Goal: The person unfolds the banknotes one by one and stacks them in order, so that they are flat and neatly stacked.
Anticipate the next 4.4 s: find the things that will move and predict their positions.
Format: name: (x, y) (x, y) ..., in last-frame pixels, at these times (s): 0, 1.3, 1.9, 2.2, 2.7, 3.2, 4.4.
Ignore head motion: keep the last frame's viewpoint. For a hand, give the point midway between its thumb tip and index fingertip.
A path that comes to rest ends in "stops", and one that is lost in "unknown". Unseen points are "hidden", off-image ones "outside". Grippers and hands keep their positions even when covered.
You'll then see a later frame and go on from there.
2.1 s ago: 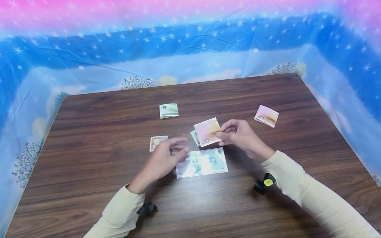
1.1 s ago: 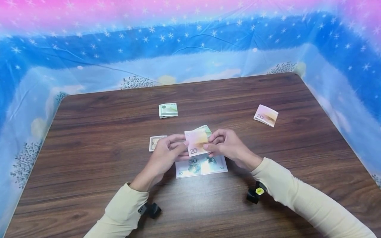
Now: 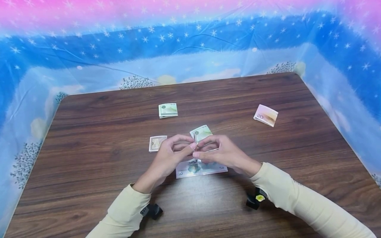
pink 20 banknote: (195, 143) (199, 149) (199, 153) (201, 157) (201, 162) stops
left hand: (192, 143) (178, 144) (178, 150) (179, 154) (179, 157) (178, 156) (180, 151)
right hand: (192, 149) (209, 145) (212, 152) (215, 155) (214, 157) (215, 155) (266, 115)

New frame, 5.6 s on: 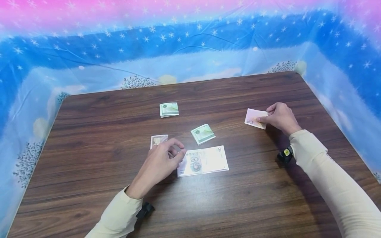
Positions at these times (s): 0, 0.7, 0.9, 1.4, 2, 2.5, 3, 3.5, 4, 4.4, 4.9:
pink 20 banknote: (257, 118) (241, 119) (238, 120) (222, 128) (204, 142) (199, 145) (197, 144) (196, 144) (197, 144) (201, 144) (201, 146)
left hand: (182, 150) (183, 149) (184, 148) (184, 144) (185, 142) (185, 141) (189, 138) (193, 138) (188, 139) (184, 140) (181, 142)
right hand: (256, 116) (243, 115) (239, 115) (225, 122) (207, 135) (204, 137) (197, 142) (193, 145) (200, 143) (207, 140) (212, 142)

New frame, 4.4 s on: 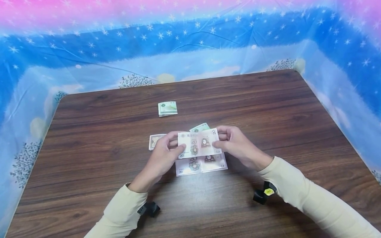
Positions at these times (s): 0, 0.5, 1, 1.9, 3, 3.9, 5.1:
pink 20 banknote: (199, 143) (199, 146) (199, 148) (200, 159) stops
left hand: (182, 139) (180, 141) (179, 144) (181, 154) (194, 144) (195, 151) (185, 133)
right hand: (206, 139) (211, 141) (211, 144) (213, 152) (210, 130) (208, 127) (204, 130)

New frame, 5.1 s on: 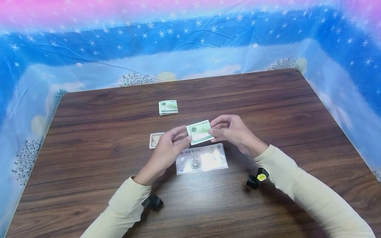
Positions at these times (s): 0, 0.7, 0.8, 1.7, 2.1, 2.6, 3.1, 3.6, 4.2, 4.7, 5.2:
green 2 banknote: (200, 132) (196, 136) (195, 136) (195, 138) (197, 140) (198, 140) (200, 144) (201, 154) (201, 158) stops
left hand: (186, 132) (187, 132) (188, 132) (191, 135) (186, 135) (181, 138) (182, 142) (183, 151) (183, 155) (183, 155) (173, 128)
right hand: (205, 129) (197, 137) (195, 138) (193, 141) (202, 138) (208, 137) (209, 141) (211, 150) (211, 152) (213, 150) (208, 133)

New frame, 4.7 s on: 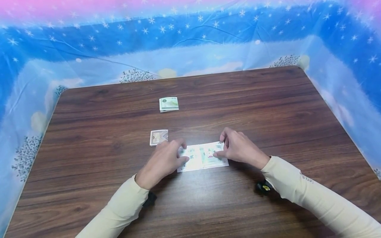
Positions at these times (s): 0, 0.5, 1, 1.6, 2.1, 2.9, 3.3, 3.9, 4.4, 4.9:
green 2 banknote: (169, 104) (169, 104) (169, 104) (174, 108) (185, 115) (193, 120) (193, 121) (192, 123) (194, 128) (194, 130)
left hand: (184, 153) (174, 125) (169, 113) (177, 120) (187, 130) (192, 138) (191, 128) (180, 123) (185, 125) (191, 128)
right hand: (214, 148) (209, 131) (199, 118) (197, 111) (196, 111) (195, 117) (197, 118) (198, 121) (197, 126) (191, 133)

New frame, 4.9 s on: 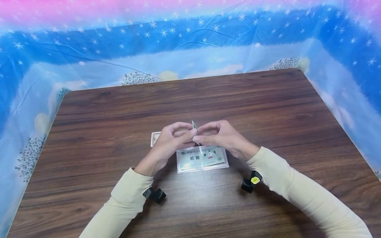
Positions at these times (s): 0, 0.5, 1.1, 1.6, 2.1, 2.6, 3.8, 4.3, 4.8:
green 2 banknote: (195, 131) (195, 133) (196, 134) (199, 137) (201, 140) (201, 145) (202, 157) stops
small brown banknote: (155, 138) (155, 138) (155, 138) (155, 138) (155, 138) (155, 138) (155, 138) (163, 139) (165, 137)
left hand: (191, 129) (193, 132) (192, 132) (183, 132) (183, 137) (184, 141) (184, 154) (164, 138) (164, 145)
right hand: (192, 134) (192, 137) (195, 136) (205, 132) (209, 135) (210, 142) (212, 148) (209, 138) (199, 127)

